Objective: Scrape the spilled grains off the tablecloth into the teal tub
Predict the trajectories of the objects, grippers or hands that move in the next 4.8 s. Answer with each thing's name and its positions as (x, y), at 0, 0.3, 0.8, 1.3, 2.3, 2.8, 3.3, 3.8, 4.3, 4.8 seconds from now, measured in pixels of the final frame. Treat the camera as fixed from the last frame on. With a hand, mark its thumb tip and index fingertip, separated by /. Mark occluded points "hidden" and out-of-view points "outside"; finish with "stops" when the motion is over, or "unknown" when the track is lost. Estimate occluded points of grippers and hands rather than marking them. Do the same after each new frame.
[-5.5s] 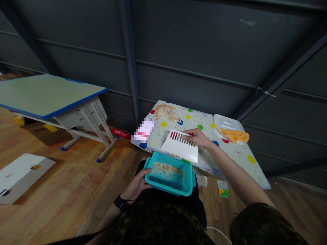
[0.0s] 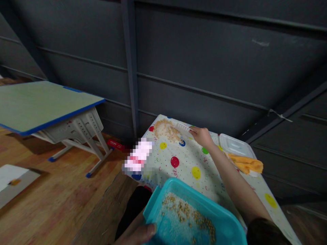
teal plastic tub: (193, 218) (186, 223) (189, 234) (188, 241) (250, 202) (271, 212) (215, 236) outside (175, 215) outside
white slotted scraper: (181, 128) (189, 130) (189, 134) (187, 137) (244, 138) (247, 135) (207, 139) (193, 139) (187, 134) (191, 140)
left hand: (152, 222)/(166, 202) (146, 224)/(159, 200) (153, 220)/(166, 208) (150, 225)/(164, 206) (213, 180)/(218, 178) (241, 192)/(239, 189) (177, 221)/(184, 200) (148, 235)/(164, 219) (133, 213)/(151, 198) (135, 231)/(148, 208)
right hand: (191, 131)/(188, 128) (193, 132)/(194, 128) (191, 136)/(191, 139) (193, 135)/(191, 135) (254, 137)/(254, 136) (259, 137)/(255, 136) (214, 149)/(212, 151) (197, 143)/(196, 145) (195, 138)/(194, 135) (196, 144)/(194, 142)

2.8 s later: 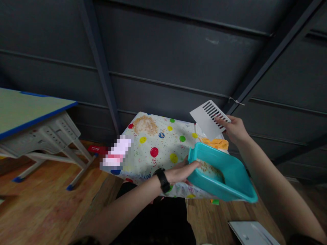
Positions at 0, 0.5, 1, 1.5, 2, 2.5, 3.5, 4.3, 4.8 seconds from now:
teal plastic tub: (222, 172) (180, 198) (154, 210) (147, 191) (149, 219) (152, 215) hidden (151, 218) (150, 217)
white slotted scraper: (209, 118) (181, 128) (168, 129) (164, 126) (168, 131) (173, 131) (169, 136) (171, 136) (168, 143)
left hand: (201, 162)/(204, 162) (147, 194)/(157, 179) (119, 210)/(137, 196) (105, 196)/(126, 184) (111, 213)/(127, 195) (119, 212)/(132, 196) unknown
right hand: (216, 118)/(215, 118) (187, 135)/(187, 137) (172, 132)/(172, 135) (171, 128)/(171, 126) (173, 133)/(171, 132) (176, 133)/(175, 132) (175, 141)/(174, 143) (177, 140)/(176, 138) (173, 147)/(169, 144)

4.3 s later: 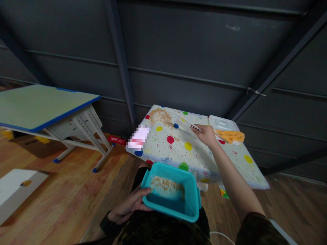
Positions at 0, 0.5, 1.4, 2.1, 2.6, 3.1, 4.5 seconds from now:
teal plastic tub: (171, 191) (170, 191) (171, 192) (171, 192) (170, 192) hidden (169, 185)
white slotted scraper: (186, 125) (183, 131) (187, 129) (185, 124) (182, 127) (181, 128) (184, 141)
right hand: (193, 129)/(191, 127) (189, 135)/(185, 133) (192, 128)/(190, 122) (191, 121)/(190, 116) (187, 123)/(185, 118) (185, 125)/(184, 120) (191, 136)/(189, 131)

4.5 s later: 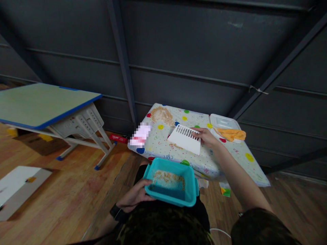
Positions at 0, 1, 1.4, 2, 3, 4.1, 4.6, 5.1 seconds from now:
teal plastic tub: (171, 182) (171, 181) (171, 180) (170, 180) (165, 179) hidden (166, 183) (165, 185)
white slotted scraper: (185, 139) (190, 154) (190, 135) (184, 144) (180, 143) (189, 126) (187, 125) (185, 130)
right hand: (192, 135)/(190, 129) (197, 147)/(191, 140) (197, 132)/(196, 127) (190, 141)/(187, 135) (185, 138)/(182, 133) (196, 123)/(195, 118) (193, 122)/(193, 119) (190, 125)/(189, 121)

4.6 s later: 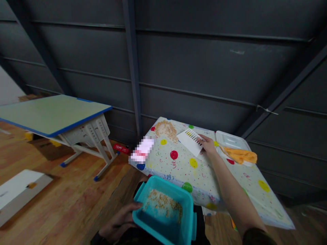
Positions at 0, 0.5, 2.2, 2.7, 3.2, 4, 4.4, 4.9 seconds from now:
white slotted scraper: (191, 142) (188, 147) (185, 149) (181, 147) (185, 149) (195, 162) (192, 169) (189, 180)
right hand: (197, 139)/(197, 136) (194, 142)/(193, 137) (190, 144)/(188, 139) (187, 142)/(185, 138) (191, 143)/(188, 139) (202, 160)/(201, 152) (199, 165)/(197, 156) (198, 174)/(193, 164)

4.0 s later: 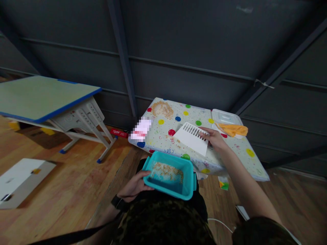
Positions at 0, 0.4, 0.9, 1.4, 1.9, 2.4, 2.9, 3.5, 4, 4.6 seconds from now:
teal plastic tub: (169, 175) (169, 174) (169, 174) (165, 174) (165, 173) (166, 173) (163, 172) stops
white slotted scraper: (192, 137) (190, 143) (187, 152) (188, 132) (186, 142) (185, 142) (182, 137) (182, 140) (178, 138) (183, 137)
right hand: (199, 134)/(198, 128) (196, 139)/(195, 132) (195, 146)/(191, 138) (196, 128)/(196, 123) (193, 138)/(191, 132) (194, 137)/(192, 131) (189, 132)/(187, 127) (190, 136)/(188, 129) (186, 133)/(184, 128) (192, 133)/(190, 127)

